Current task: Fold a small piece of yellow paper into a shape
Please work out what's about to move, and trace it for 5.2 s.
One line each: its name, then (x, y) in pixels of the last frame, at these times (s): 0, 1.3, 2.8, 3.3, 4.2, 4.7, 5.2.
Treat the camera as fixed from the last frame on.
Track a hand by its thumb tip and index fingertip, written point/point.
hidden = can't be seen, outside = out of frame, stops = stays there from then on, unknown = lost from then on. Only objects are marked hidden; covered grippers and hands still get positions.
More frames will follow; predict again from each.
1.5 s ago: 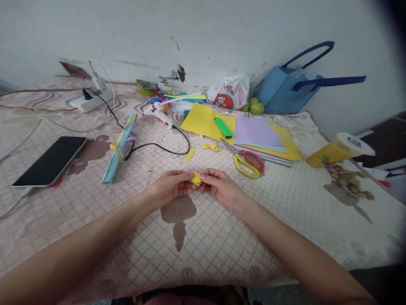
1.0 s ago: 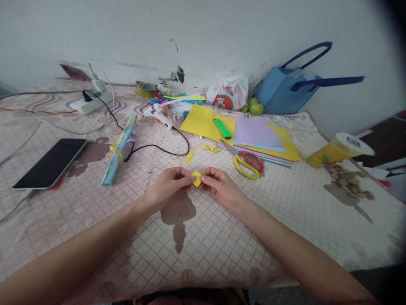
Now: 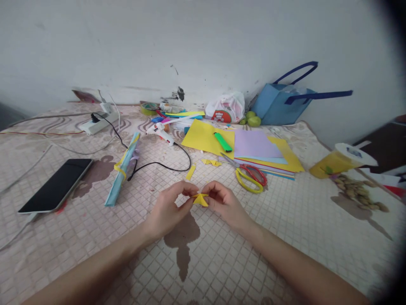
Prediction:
left hand: (195, 197)/(197, 193) (200, 195)/(197, 191) (193, 194)/(198, 188) (197, 201)/(198, 192) (199, 201)/(195, 184) (196, 198)/(191, 184) (196, 196)/(192, 192)
right hand: (203, 199)/(205, 196) (211, 195)/(205, 195) (207, 194)/(207, 183) (204, 197)/(205, 183) (207, 193)/(207, 187) (209, 190)/(208, 186) (210, 189)/(209, 186)

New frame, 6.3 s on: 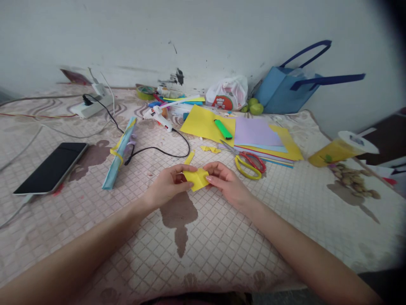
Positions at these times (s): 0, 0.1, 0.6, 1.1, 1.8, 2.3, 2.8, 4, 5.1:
left hand: (196, 184)/(196, 171) (196, 184)/(196, 171) (193, 177)/(194, 170) (192, 181)/(190, 175) (189, 182)/(189, 180) (188, 182)/(188, 181) (191, 178)/(193, 177) (190, 179)/(188, 171) (190, 180)/(187, 172)
right hand: (206, 178)/(205, 170) (205, 179)/(205, 169) (206, 178)/(206, 172) (206, 179)/(206, 176) (206, 177)/(204, 178) (206, 180)/(202, 181) (204, 174)/(202, 167) (203, 177)/(202, 171) (203, 176)/(204, 169)

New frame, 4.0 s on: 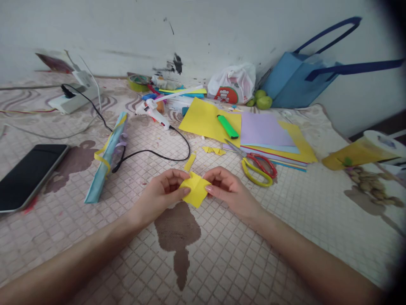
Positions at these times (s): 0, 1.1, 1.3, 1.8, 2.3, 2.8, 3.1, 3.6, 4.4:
left hand: (191, 190)/(188, 179) (191, 191)/(188, 181) (191, 191)/(186, 179) (193, 195)/(189, 180) (189, 191)/(188, 185) (189, 191)/(190, 186) (187, 190)/(190, 189) stops
right hand: (206, 188)/(205, 181) (207, 187)/(208, 177) (204, 191)/(207, 182) (206, 187)/(206, 184) (206, 188)/(206, 184) (206, 187)/(205, 187) (206, 188)/(203, 190) stops

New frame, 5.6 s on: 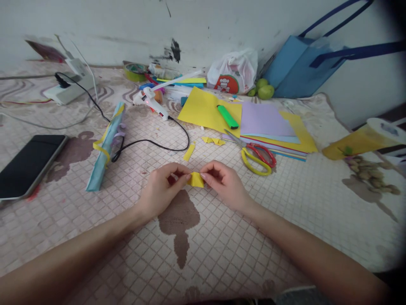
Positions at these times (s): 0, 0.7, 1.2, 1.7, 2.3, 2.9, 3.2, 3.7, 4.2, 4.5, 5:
small folded yellow paper: (197, 180) (200, 173) (200, 172) (199, 173) (201, 172) (200, 173) (197, 175) (198, 177) stops
left hand: (188, 176)/(191, 177) (193, 173)/(193, 171) (191, 172)/(194, 170) (193, 176)/(194, 173) (195, 176)/(196, 172) (195, 174)/(194, 168) (192, 174)/(189, 164) (194, 177)/(190, 165) (193, 176)/(182, 170) (194, 178)/(184, 173) (195, 180)/(187, 173)
right hand: (203, 175)/(202, 177) (206, 173)/(204, 165) (203, 173)/(204, 170) (201, 174)/(204, 172) (203, 173)/(206, 171) (205, 174)/(208, 171) (205, 174)/(208, 172) (207, 173)/(211, 172) (205, 176)/(208, 171) (205, 176)/(207, 171) (203, 178)/(205, 173)

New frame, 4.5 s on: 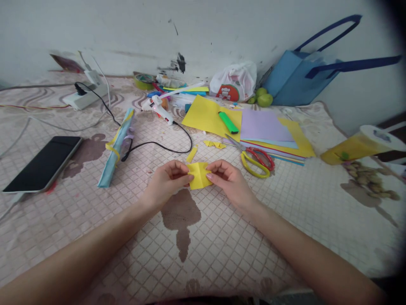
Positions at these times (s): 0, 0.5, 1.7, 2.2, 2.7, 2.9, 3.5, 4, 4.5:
left hand: (196, 177)/(187, 172) (197, 179)/(190, 173) (197, 182)/(194, 176) (198, 183)/(197, 176) (198, 182)/(197, 179) stops
right hand: (207, 175)/(208, 171) (205, 177)/(206, 173) (206, 178)/(203, 178) stops

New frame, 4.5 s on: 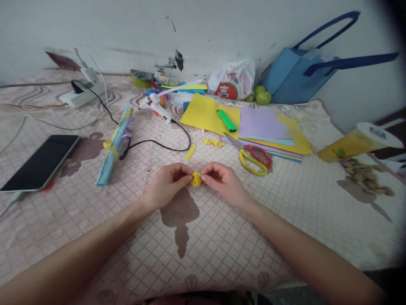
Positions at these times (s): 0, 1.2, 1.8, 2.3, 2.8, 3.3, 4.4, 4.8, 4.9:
right hand: (201, 177)/(202, 178) (201, 176)/(202, 173) (202, 172)/(205, 170) (203, 174)/(207, 175) (205, 173)/(207, 175) (204, 177)/(206, 177) (203, 178)/(203, 171) stops

